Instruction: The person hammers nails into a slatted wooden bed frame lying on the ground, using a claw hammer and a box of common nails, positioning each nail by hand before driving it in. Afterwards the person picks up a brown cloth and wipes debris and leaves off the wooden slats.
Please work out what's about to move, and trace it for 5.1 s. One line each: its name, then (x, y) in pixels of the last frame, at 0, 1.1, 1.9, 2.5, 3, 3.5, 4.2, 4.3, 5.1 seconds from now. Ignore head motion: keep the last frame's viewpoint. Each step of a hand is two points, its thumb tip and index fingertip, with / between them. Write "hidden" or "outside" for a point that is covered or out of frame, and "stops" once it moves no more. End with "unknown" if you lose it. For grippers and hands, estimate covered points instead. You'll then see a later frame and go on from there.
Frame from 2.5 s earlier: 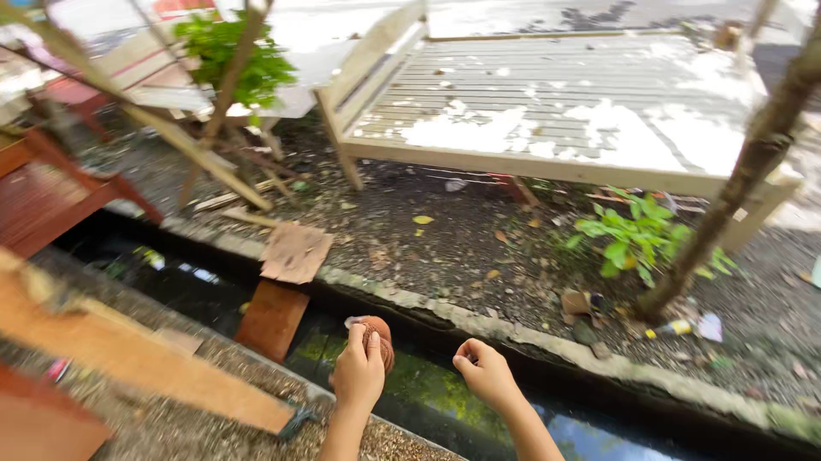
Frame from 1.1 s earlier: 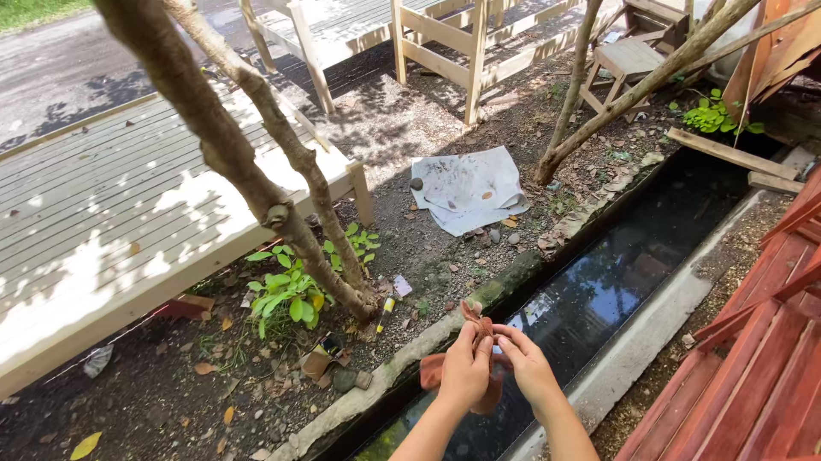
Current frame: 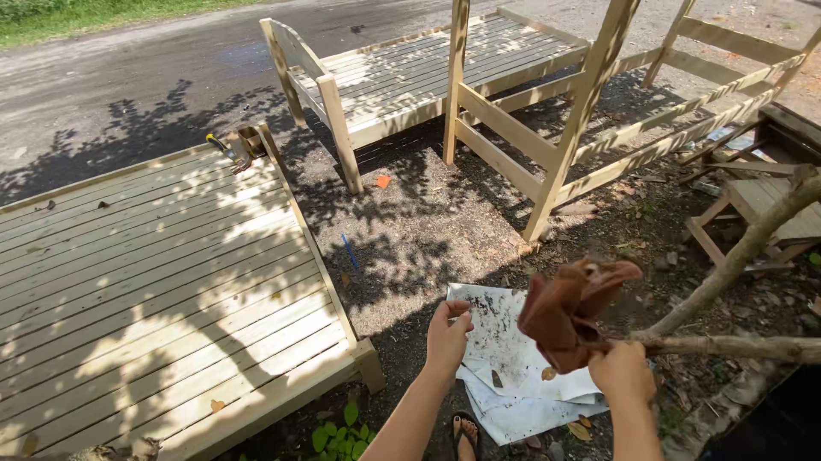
brown cloth: (571, 311) (335, 102) (251, 55) (179, 30) (146, 47) (65, 87) outside outside outside
left hand: (465, 316)/(466, 308) (317, 98)/(323, 108) (228, 55)/(252, 60) (173, 24)/(175, 24) (118, 43)/(127, 50) (41, 86)/(41, 92) outside outside outside
right hand: (585, 342)/(595, 342) (332, 70)/(330, 74) (244, 28)/(239, 29) (191, 26)/(190, 32) (136, 36)/(139, 39) (40, 52)/(42, 57) outside outside outside

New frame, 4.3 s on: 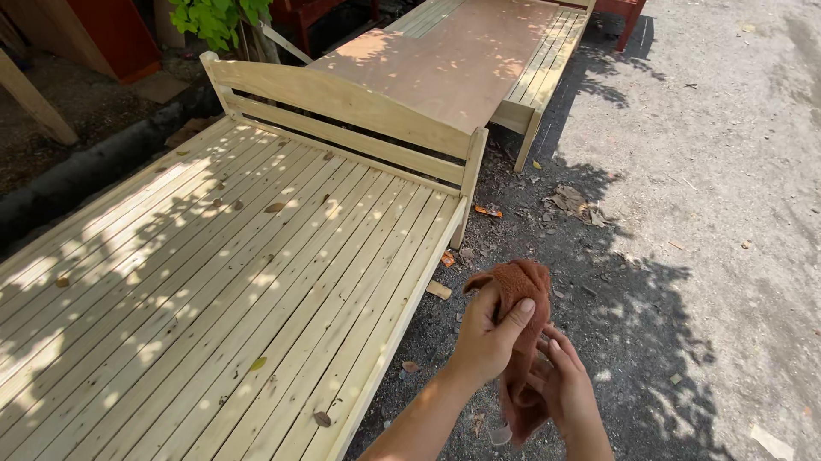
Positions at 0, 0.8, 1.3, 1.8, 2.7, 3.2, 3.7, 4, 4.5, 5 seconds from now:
brown cloth: (521, 339) (495, 213) (424, 226) (431, 204) (397, 224) (318, 313) (325, 356) (334, 307) (333, 308) (409, 209)
left hand: (522, 311)/(522, 302) (480, 190)/(486, 193) (414, 228)/(413, 229) (390, 272)/(388, 274) (325, 305)/(320, 302) (297, 317)/(294, 315) (302, 331)/(299, 326) (297, 326)/(295, 321) (318, 327)/(313, 325) (350, 309)/(330, 312)
right hand: (553, 346)/(542, 329) (496, 205)/(482, 213) (423, 202)/(416, 205) (428, 217)/(429, 197) (391, 247)/(394, 233) (329, 313)/(326, 302) (329, 357)/(321, 350) (350, 305)/(340, 295) (343, 319)/(331, 312) (407, 213)/(412, 200)

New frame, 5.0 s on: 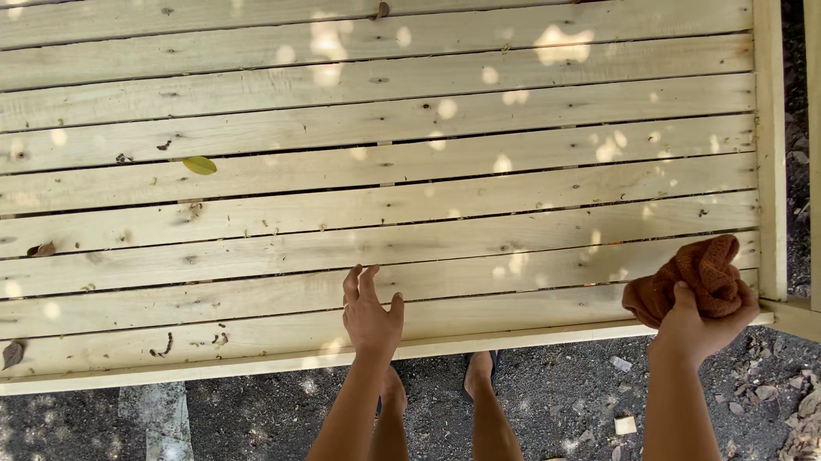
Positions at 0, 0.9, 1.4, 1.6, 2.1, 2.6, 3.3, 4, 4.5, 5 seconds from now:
brown cloth: (686, 282) (634, 236) (506, 175) (594, 143) (585, 154) (681, 228) (725, 258) (707, 124) (701, 153) (711, 195)
left hand: (399, 295)/(374, 263) (430, 269)/(365, 245) (421, 277)/(356, 251) (416, 282)/(352, 254) (420, 228)/(410, 227) (503, 191)/(506, 137) (476, 186)/(490, 143) (572, 182)/(539, 105) stops
right hand: (671, 284)/(720, 279) (690, 247)/(677, 216) (511, 187)/(535, 149) (597, 185)/(630, 147) (581, 171)/(595, 145) (639, 226)/(693, 213) (717, 275)/(748, 275) (722, 159)/(754, 144) (678, 149)/(710, 157) (698, 178)/(739, 201)

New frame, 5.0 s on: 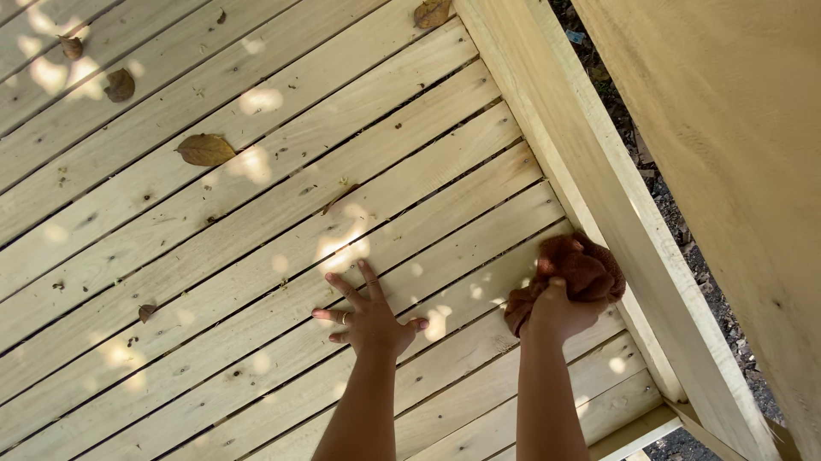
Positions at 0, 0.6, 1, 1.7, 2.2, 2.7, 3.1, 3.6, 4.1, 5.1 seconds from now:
brown cloth: (568, 277) (526, 190) (178, 261) (380, 240) (376, 237) (168, 300) (265, 272) outside outside outside
reddish-brown oval leaf: (341, 196) (341, 196) (341, 196) (341, 196) (261, 224) (115, 453) outside outside hidden hidden
small brown dry leaf: (146, 312) (146, 312) (146, 312) (146, 312) (146, 312) (129, 270) outside stops
left hand: (427, 324)/(360, 260) (427, 322)/(360, 258) (431, 316)/(370, 259) (299, 249)/(295, 235) (281, 229)/(272, 228) (142, 441)/(139, 439) outside outside outside outside
right hand: (547, 265)/(600, 270) (510, 212)/(557, 182) (248, 261)/(237, 214) (352, 262)/(373, 234) (346, 256)/(369, 230) (192, 327)/(169, 303) (255, 288)/(261, 257) outside outside outside

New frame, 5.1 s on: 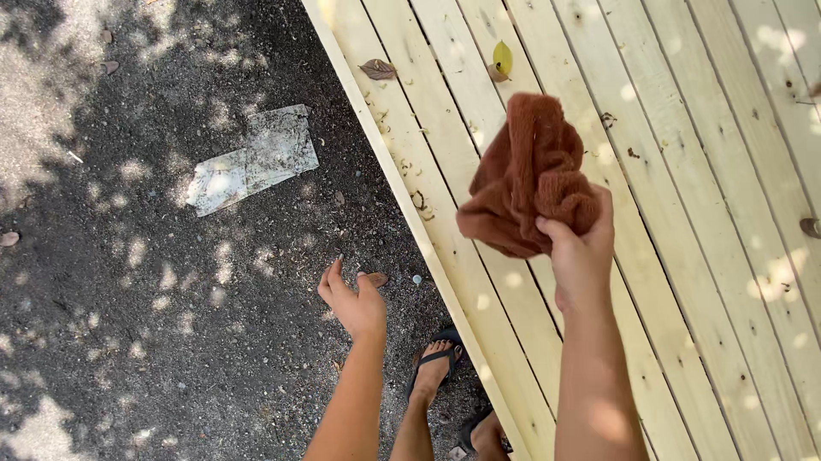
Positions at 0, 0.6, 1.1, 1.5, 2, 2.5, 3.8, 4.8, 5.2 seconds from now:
brown cloth: (529, 179) (499, 105) (533, 122) (739, 293) (547, 218) (618, 400) (739, 259) (739, 305) (730, 312)
left hand: (358, 273)/(335, 258) (368, 275)/(346, 257) (411, 261)/(398, 237) (437, 269)/(435, 234) (460, 302)/(448, 239) (451, 304)/(439, 239) (608, 251)/(619, 212) (663, 262)/(667, 215) (658, 265)/(665, 218)
right hand: (544, 223)/(567, 188) (504, 152)/(532, 121) (535, 155)/(563, 139) (745, 332)/(812, 344) (509, 237)/(536, 211) (579, 409)/(622, 408) (729, 281)/(775, 280) (714, 294)/(737, 308) (704, 298)/(732, 310)

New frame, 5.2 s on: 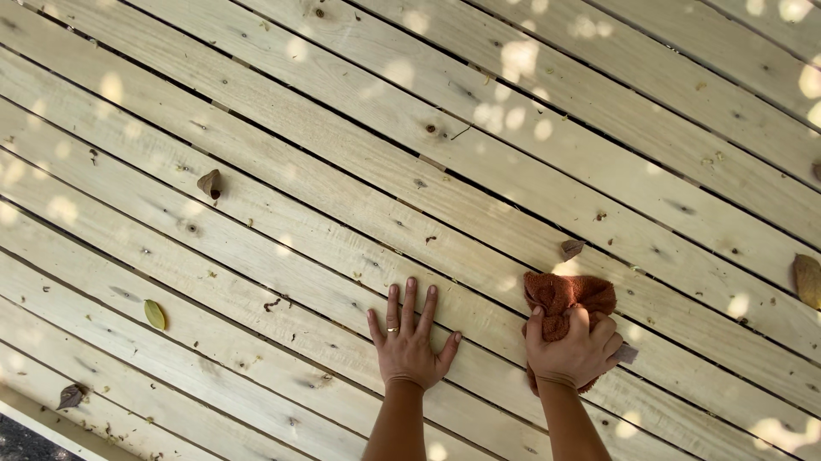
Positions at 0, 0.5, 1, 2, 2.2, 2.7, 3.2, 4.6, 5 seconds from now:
brown cloth: (568, 314) (473, 239) (607, 245) (575, 240) (564, 227) (498, 160) (719, 257) (704, 274) outside
left hand: (458, 333)/(432, 287) (456, 328)/(430, 287) (451, 326)/(436, 287) (452, 319)/(440, 283) (448, 296)/(424, 259) (445, 260)/(402, 246) (448, 254)/(403, 243) (445, 262)/(395, 250) (482, 266)/(444, 240)
right hand: (538, 312)/(569, 310) (441, 243)/(456, 242) (613, 247)/(644, 237) (544, 247)/(574, 235) (537, 234)/(569, 219) (547, 185)/(563, 149) (646, 252)/(706, 251) (720, 303)/(716, 258) outside

